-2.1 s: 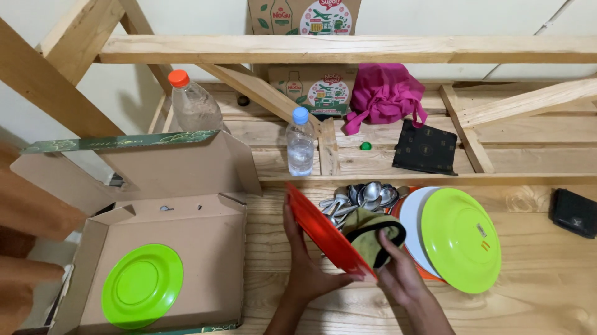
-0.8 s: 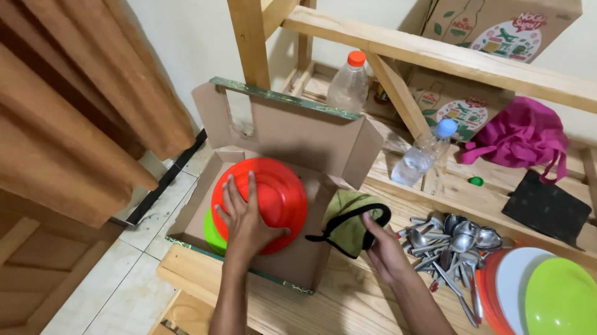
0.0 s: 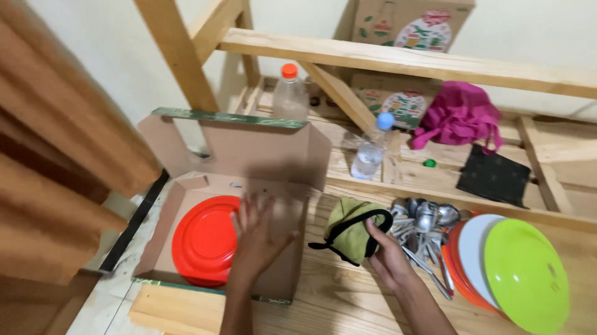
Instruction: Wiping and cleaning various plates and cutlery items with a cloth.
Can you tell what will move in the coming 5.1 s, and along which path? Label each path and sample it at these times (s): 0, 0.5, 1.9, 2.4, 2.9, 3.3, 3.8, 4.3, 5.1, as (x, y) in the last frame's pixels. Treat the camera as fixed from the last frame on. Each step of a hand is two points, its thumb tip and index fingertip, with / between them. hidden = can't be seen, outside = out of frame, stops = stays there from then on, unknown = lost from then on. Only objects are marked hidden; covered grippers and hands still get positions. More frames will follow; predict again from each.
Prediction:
lime green plate with sticker: (526, 277) (526, 277) (517, 265) (448, 264) (419, 257) (405, 252) (395, 231) (391, 228) (392, 240)
olive cloth with black trim: (355, 230) (466, 273) (549, 300) (441, 263) (404, 250) (451, 257) (417, 269) (399, 258) (428, 254)
left hand: (295, 234)/(268, 193) (416, 262)/(409, 220) (475, 233)/(482, 241) (370, 226)/(404, 221) (349, 213)/(393, 218) (356, 213)/(383, 221) (337, 213)/(368, 206) (323, 221)/(355, 219) (339, 219)/(373, 217)
right hand: (371, 222)/(357, 220) (502, 278)/(478, 258) (526, 304)/(567, 268) (411, 263)/(423, 223) (380, 249)/(385, 213) (439, 227)/(439, 193) (409, 278)/(426, 238) (362, 285)/(365, 240) (429, 238)/(433, 206)

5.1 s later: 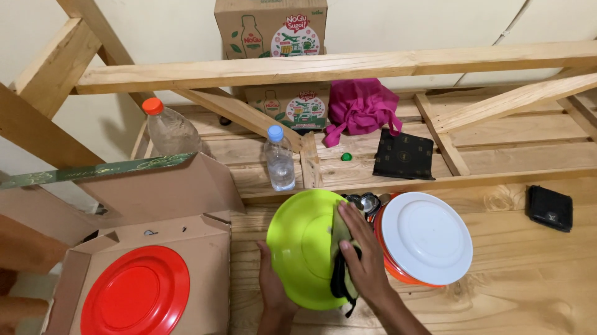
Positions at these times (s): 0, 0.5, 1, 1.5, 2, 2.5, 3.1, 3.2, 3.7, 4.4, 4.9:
lime green plate with sticker: (315, 249) (325, 247) (319, 248) (337, 272) (326, 271) (339, 252) (309, 236) (306, 235) (335, 243) (302, 234) (305, 233)
olive cloth with black trim: (343, 256) (327, 267) (337, 257) (327, 279) (349, 263) (339, 253) (327, 258) (321, 256) (327, 256) (337, 252) (358, 244)
left hand: (260, 244)/(295, 230) (265, 248)/(297, 235) (262, 246)/(300, 232) (276, 260)/(308, 247) (267, 255)/(302, 245) (282, 228)/(315, 222) (254, 233)/(281, 218) (255, 234)/(274, 219) (274, 238)/(306, 227) (247, 233)/(275, 220) (246, 234)/(276, 220)
right hand: (341, 241)/(340, 207) (300, 287)/(301, 241) (326, 256)/(334, 213) (294, 283)/(290, 239) (333, 236)/(328, 203) (315, 241)/(314, 207) (318, 246)/(323, 214) (306, 263)/(312, 226) (296, 275)/(294, 236) (338, 241)/(340, 206) (371, 219)/(357, 206)

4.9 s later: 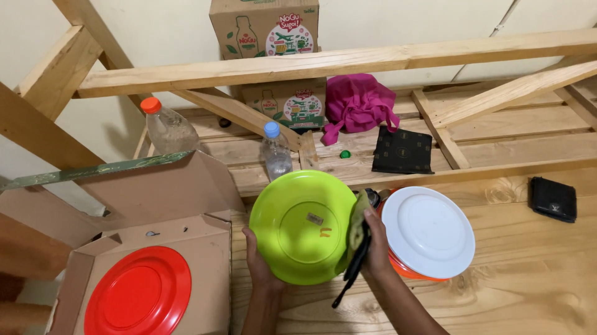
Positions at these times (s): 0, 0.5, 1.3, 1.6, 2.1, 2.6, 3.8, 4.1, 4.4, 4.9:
lime green plate with sticker: (303, 228) (304, 235) (327, 252) (325, 243) (325, 233) (318, 237) (323, 237) (320, 244) (323, 219) (317, 214)
olive cloth with black trim: (356, 237) (365, 241) (379, 239) (376, 235) (384, 244) (368, 249) (380, 246) (373, 248) (364, 248) (343, 262)
left hand: (245, 230)/(275, 215) (256, 227)/(275, 222) (265, 229)/(281, 231) (275, 230)/(292, 230) (262, 234)/(286, 224) (273, 229)/(291, 226) (255, 226)/(274, 220) (276, 223)/(291, 225) (277, 245)/(284, 232) (264, 253)/(295, 222)
right hand: (369, 212)/(355, 201) (363, 205)/(348, 208) (369, 208)/(360, 210) (369, 203)/(354, 208) (384, 216)/(366, 220) (376, 219)/(357, 219) (382, 216)/(364, 216) (373, 217)/(357, 220) (380, 222)/(367, 217) (336, 264)/(330, 251)

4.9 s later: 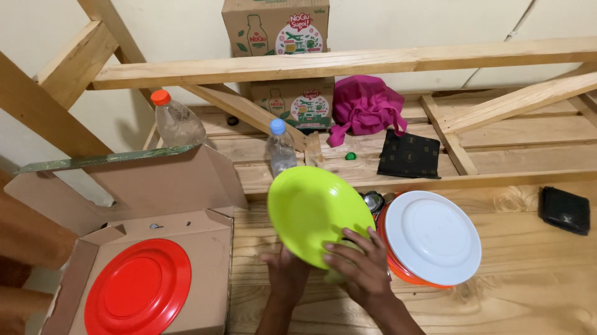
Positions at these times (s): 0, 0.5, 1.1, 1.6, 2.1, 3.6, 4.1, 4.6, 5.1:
lime green plate with sticker: (319, 217) (309, 219) (333, 235) (361, 260) (357, 257) (340, 244) (326, 235) (337, 243) (321, 233)
olive cloth with black trim: (343, 265) (354, 249) (337, 269) (346, 223) (350, 223) (369, 238) (316, 233) (325, 225) (341, 250)
left hand: (265, 253)/(297, 224) (280, 242)/(294, 231) (279, 244)/(306, 232) (309, 243)/(330, 235) (304, 241)/(330, 234) (284, 236)/(311, 228) (268, 232)/(300, 219) (285, 237)/(311, 228) (267, 236)/(295, 225)
right hand: (336, 267)/(331, 253) (360, 245)/(352, 220) (324, 280)/(322, 238) (322, 218)/(338, 178) (338, 205)/(349, 190) (346, 223)/(348, 190) (300, 255)/(303, 212) (320, 237)/(316, 210) (341, 274)/(335, 249)

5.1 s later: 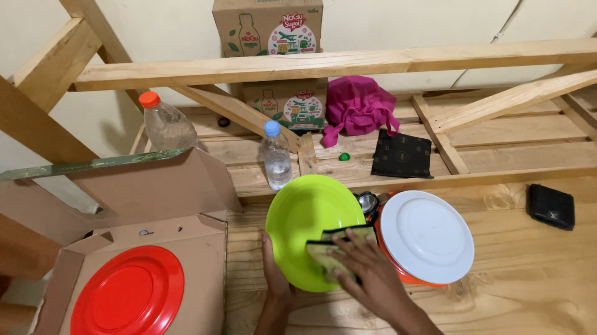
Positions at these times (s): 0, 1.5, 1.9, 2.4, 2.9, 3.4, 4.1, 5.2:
lime green plate with sticker: (315, 233) (330, 248) (327, 244) (306, 228) (327, 239) (327, 227) (324, 236) (102, 314)
olive cloth with black trim: (336, 249) (312, 218) (329, 206) (333, 245) (327, 227) (358, 240) (380, 220) (207, 265)
left hand: (260, 237)/(289, 225) (267, 231)/(299, 220) (266, 231)/(296, 222) (253, 231)/(279, 219) (270, 235)/(297, 229) (277, 240)/(289, 209) (350, 284)/(314, 215) (177, 312)/(106, 271)
right hand: (337, 274)/(330, 249) (290, 252)/(290, 210) (308, 228)/(314, 189) (321, 282)/(315, 252) (301, 265)/(305, 220) (339, 261)/(335, 244) (378, 226)/(365, 215) (206, 251)/(207, 238)

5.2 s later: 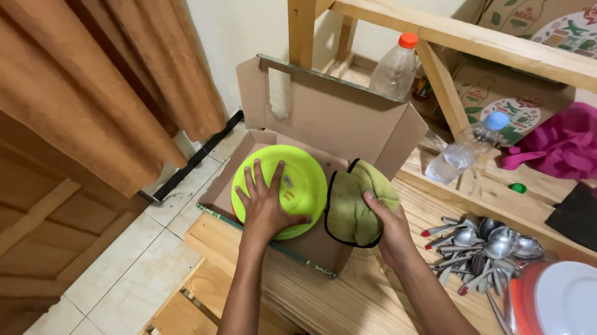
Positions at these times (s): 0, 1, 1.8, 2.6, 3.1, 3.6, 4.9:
lime green plate with sticker: (279, 192) (289, 180) stops
olive cloth with black trim: (358, 205) (532, 281) outside outside outside outside (465, 220)
white plastic plate: (571, 301) (571, 301) (580, 321) (592, 331) outside (588, 324) (445, 250)
left hand: (309, 224)/(280, 162) (475, 248)/(475, 213) (589, 309)/(587, 266) outside outside (577, 268)/(581, 268) (411, 209)/(419, 212)
right hand: (370, 194)/(365, 183) (580, 285)/(547, 262) outside outside outside outside (433, 230)/(440, 200)

